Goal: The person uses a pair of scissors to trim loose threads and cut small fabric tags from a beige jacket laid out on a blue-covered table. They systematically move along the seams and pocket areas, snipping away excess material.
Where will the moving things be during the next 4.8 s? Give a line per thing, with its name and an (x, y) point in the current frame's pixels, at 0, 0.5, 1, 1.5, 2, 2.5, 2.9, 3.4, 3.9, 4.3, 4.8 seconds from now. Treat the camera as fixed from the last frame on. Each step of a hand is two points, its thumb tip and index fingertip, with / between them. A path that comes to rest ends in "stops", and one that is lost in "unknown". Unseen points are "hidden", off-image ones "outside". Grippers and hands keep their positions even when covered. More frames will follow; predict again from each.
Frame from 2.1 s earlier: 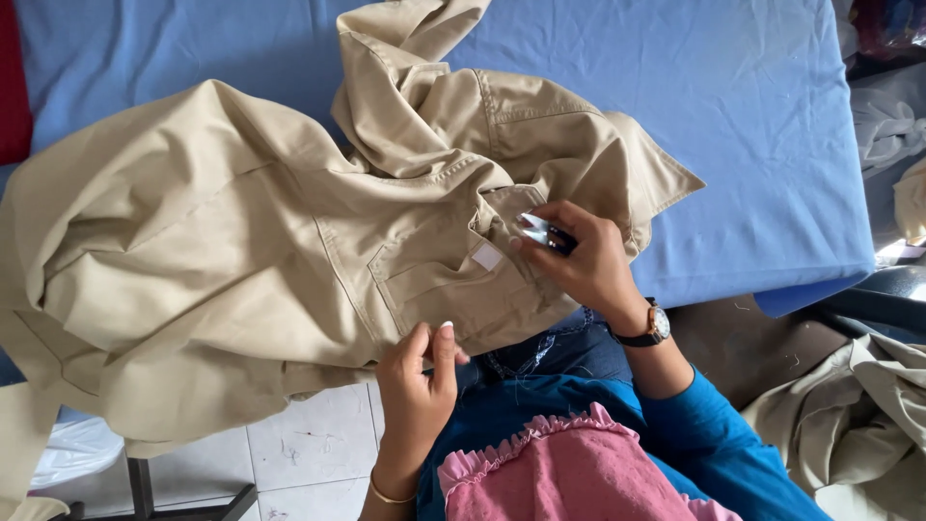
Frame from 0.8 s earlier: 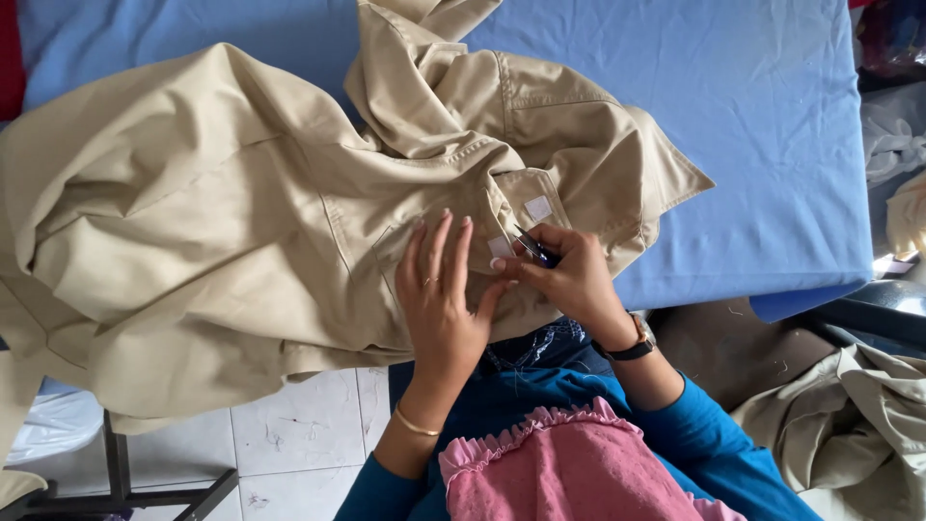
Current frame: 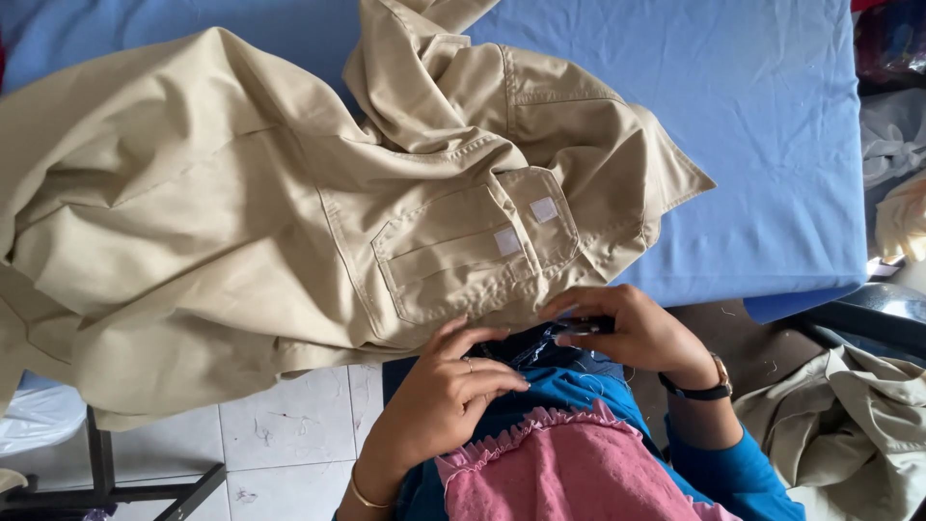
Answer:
small black thread snips: (582, 327) (551, 249) (573, 241) (571, 246) (585, 260) (615, 266) (578, 279) (594, 274) (579, 290) (566, 285) (588, 275)
left hand: (505, 388)/(526, 388) (501, 246)/(502, 246) (346, 293)/(333, 288) (292, 273)/(297, 271) (431, 422)/(442, 386) (532, 268)/(537, 226) (524, 266)/(508, 265) (539, 286)/(533, 255) (544, 289)/(530, 247) stops
right hand: (557, 345)/(540, 317) (524, 250)/(523, 252) (538, 243)/(539, 256) (538, 246)/(535, 258) (564, 255)/(531, 239) (580, 265)/(577, 257) (564, 279)/(558, 247) (571, 267)/(570, 260) (571, 294)/(579, 284) (560, 293)/(568, 281) (572, 291)/(594, 273)

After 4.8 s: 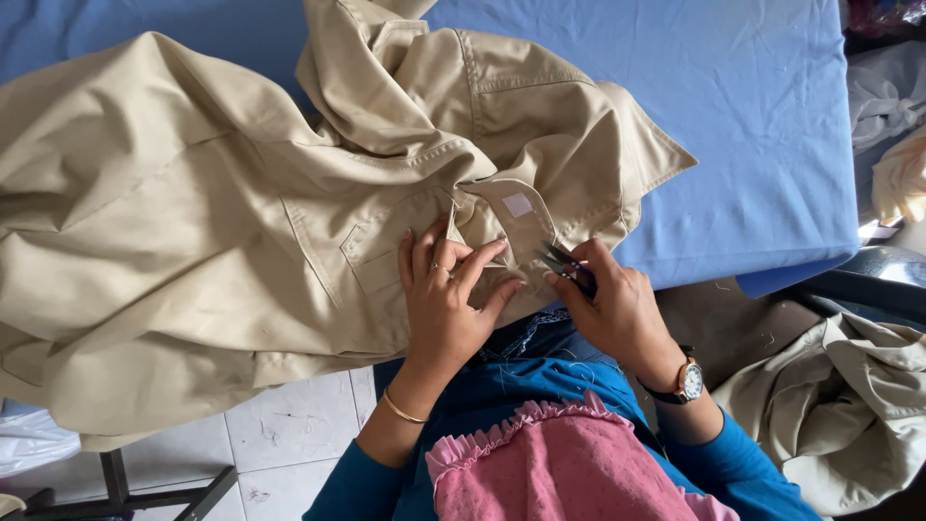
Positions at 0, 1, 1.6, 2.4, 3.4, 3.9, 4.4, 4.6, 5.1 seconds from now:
small black thread snips: (569, 266) (566, 265) (567, 269) (565, 287) (523, 278) (561, 283) (593, 257) (565, 207) (557, 205)
left hand: (523, 281)/(503, 245) (514, 252)/(514, 252) (481, 342)/(480, 344) (510, 264)/(495, 271) (491, 257)/(488, 274) (499, 268)/(493, 272) (508, 271)/(489, 257) (518, 244)/(493, 207) (526, 230)/(500, 182)
right hand: (554, 284)/(575, 263) (556, 277)/(579, 280) (555, 282)/(587, 285) (550, 287)/(562, 301) (519, 282)/(540, 297) (529, 307)/(540, 273) (564, 239)/(568, 278) (539, 208)/(542, 212) (541, 217)/(545, 240)

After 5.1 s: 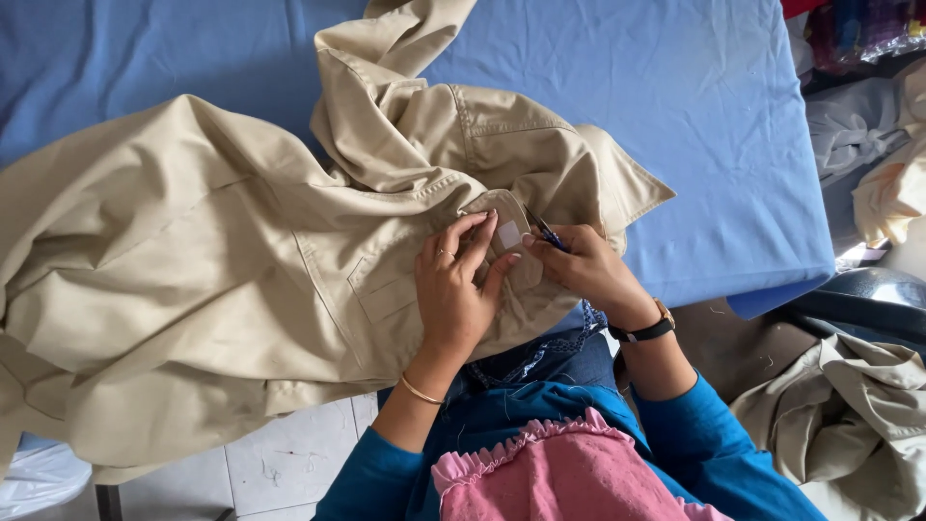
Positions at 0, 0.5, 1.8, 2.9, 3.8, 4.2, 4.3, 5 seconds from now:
small black thread snips: (548, 234) (551, 228) (556, 228) (532, 256) (564, 244) stops
left hand: (519, 258)/(494, 214) (504, 243)/(493, 242) (492, 251)/(495, 249) (490, 256)/(495, 255) (518, 242)/(510, 216) (507, 233)/(504, 234) (499, 232)/(500, 236) (484, 437)/(465, 446)
right hand: (534, 246)/(539, 267) (530, 242)/(531, 262) (533, 245)/(531, 260) (526, 271)/(545, 265) (531, 246)/(520, 250) (525, 250)/(518, 255) (526, 250)/(518, 253) (530, 258)/(536, 260)

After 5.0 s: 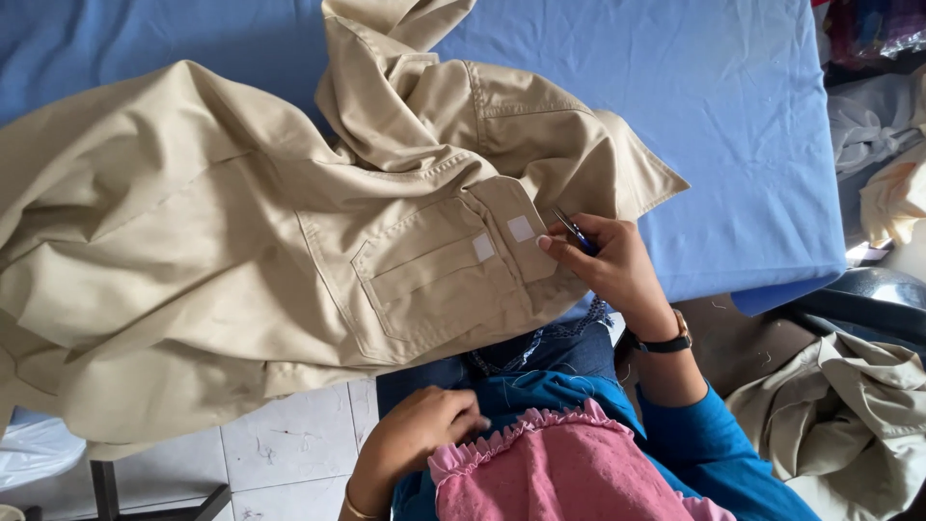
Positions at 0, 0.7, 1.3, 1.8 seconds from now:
beige jacket: (307, 239) (307, 239) (308, 238) (300, 258)
small black thread snips: (577, 234) (531, 278) (601, 346) (630, 299)
left hand: (486, 423)/(467, 431) (447, 318)/(458, 304) (518, 332)/(492, 253) (401, 214)/(402, 211)
right hand: (543, 243)/(549, 245) (508, 280)/(485, 269) (578, 362)/(567, 350) (599, 317)/(598, 297)

